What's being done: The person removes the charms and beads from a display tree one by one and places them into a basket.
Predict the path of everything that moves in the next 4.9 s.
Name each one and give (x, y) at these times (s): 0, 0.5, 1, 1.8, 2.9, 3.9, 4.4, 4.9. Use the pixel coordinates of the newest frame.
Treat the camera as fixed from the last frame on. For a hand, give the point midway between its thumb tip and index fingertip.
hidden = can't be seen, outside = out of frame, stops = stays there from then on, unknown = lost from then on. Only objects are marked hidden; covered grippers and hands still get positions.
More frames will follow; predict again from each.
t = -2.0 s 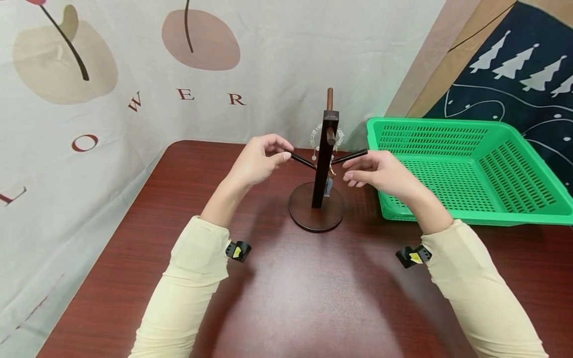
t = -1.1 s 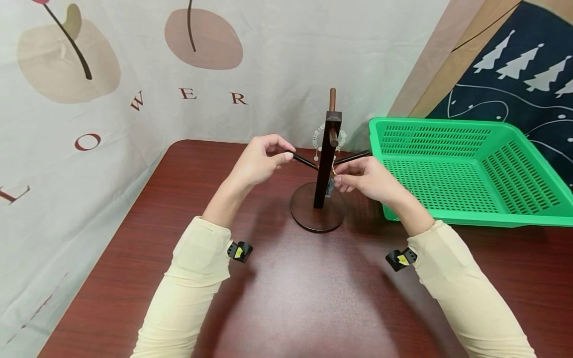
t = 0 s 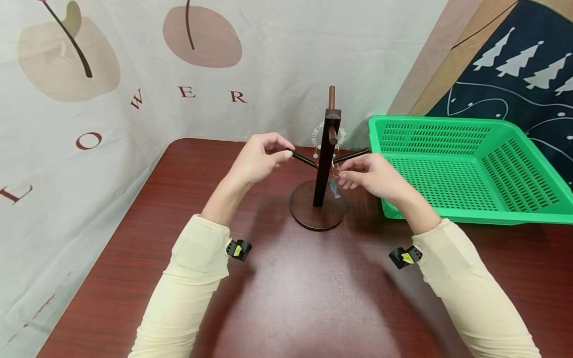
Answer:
gold keyring with blue charm: (335, 178) (339, 175) (342, 172) (353, 168) (360, 165) (362, 163) (364, 162) (370, 160)
right hand: (333, 175) (339, 171) (345, 168) (355, 163) (362, 160) (365, 158) (367, 156) (374, 154)

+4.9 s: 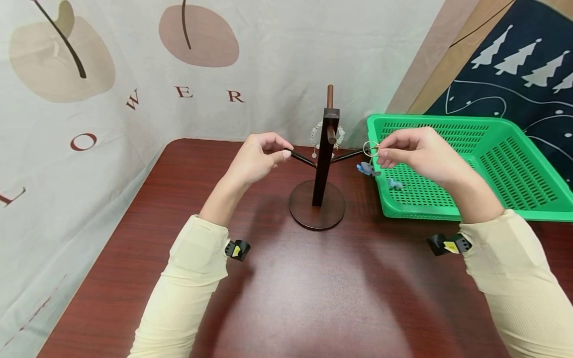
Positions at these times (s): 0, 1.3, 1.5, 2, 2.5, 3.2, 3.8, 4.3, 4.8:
gold keyring with blue charm: (369, 159) (395, 149) (400, 148) (412, 148) (422, 151) (435, 158) (398, 191) stops
right hand: (373, 153) (398, 140) (405, 138) (416, 138) (425, 145) (438, 152) (442, 154) (440, 154) (427, 154)

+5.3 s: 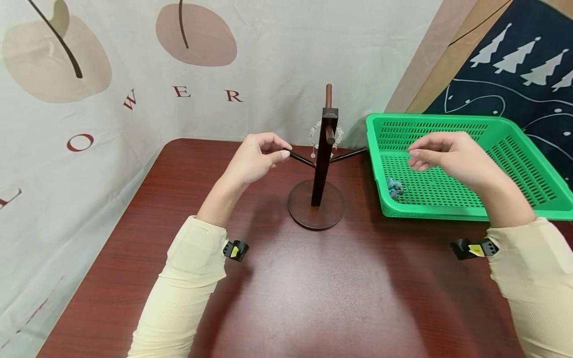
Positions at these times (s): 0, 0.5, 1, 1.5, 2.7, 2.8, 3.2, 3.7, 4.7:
left hand: (282, 153) (282, 153) (282, 153) (282, 153) (282, 153) (281, 151) (286, 138) (315, 141) (329, 141)
right hand: (402, 153) (377, 155) (363, 153) (359, 151) (355, 154) stops

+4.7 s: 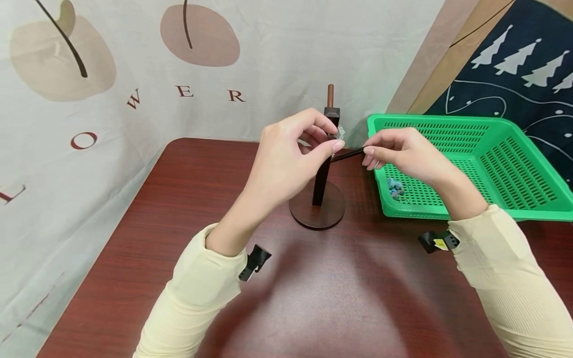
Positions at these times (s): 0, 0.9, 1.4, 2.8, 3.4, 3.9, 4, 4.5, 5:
left hand: (331, 140) (320, 135) (300, 125) (280, 106) stops
right hand: (357, 154) (358, 153) (360, 155) (367, 149) (359, 149) (341, 158) (339, 158) (333, 159) (331, 161)

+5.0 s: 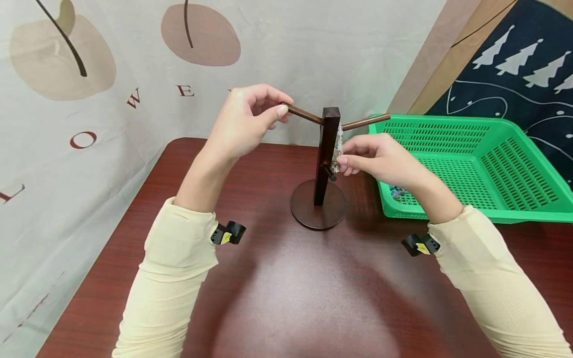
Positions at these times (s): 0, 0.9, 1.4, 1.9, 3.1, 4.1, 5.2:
pale bead bracelet: (338, 147) (344, 147) (348, 145) (355, 142) (368, 138) (390, 130) (439, 130)
right hand: (331, 162) (343, 158) (350, 153) (356, 150) (373, 141) (398, 130) (451, 124)

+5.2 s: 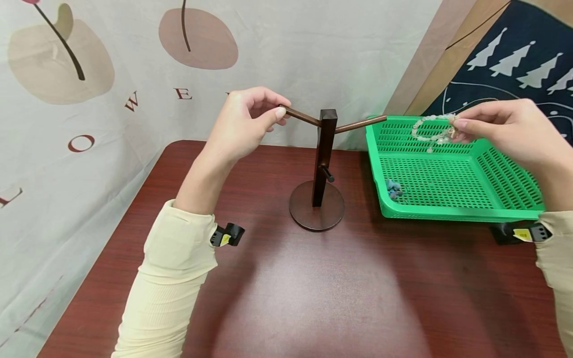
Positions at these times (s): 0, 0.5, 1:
pale bead bracelet: (434, 130) (446, 141) (448, 154)
right hand: (447, 124) (456, 136) (454, 150)

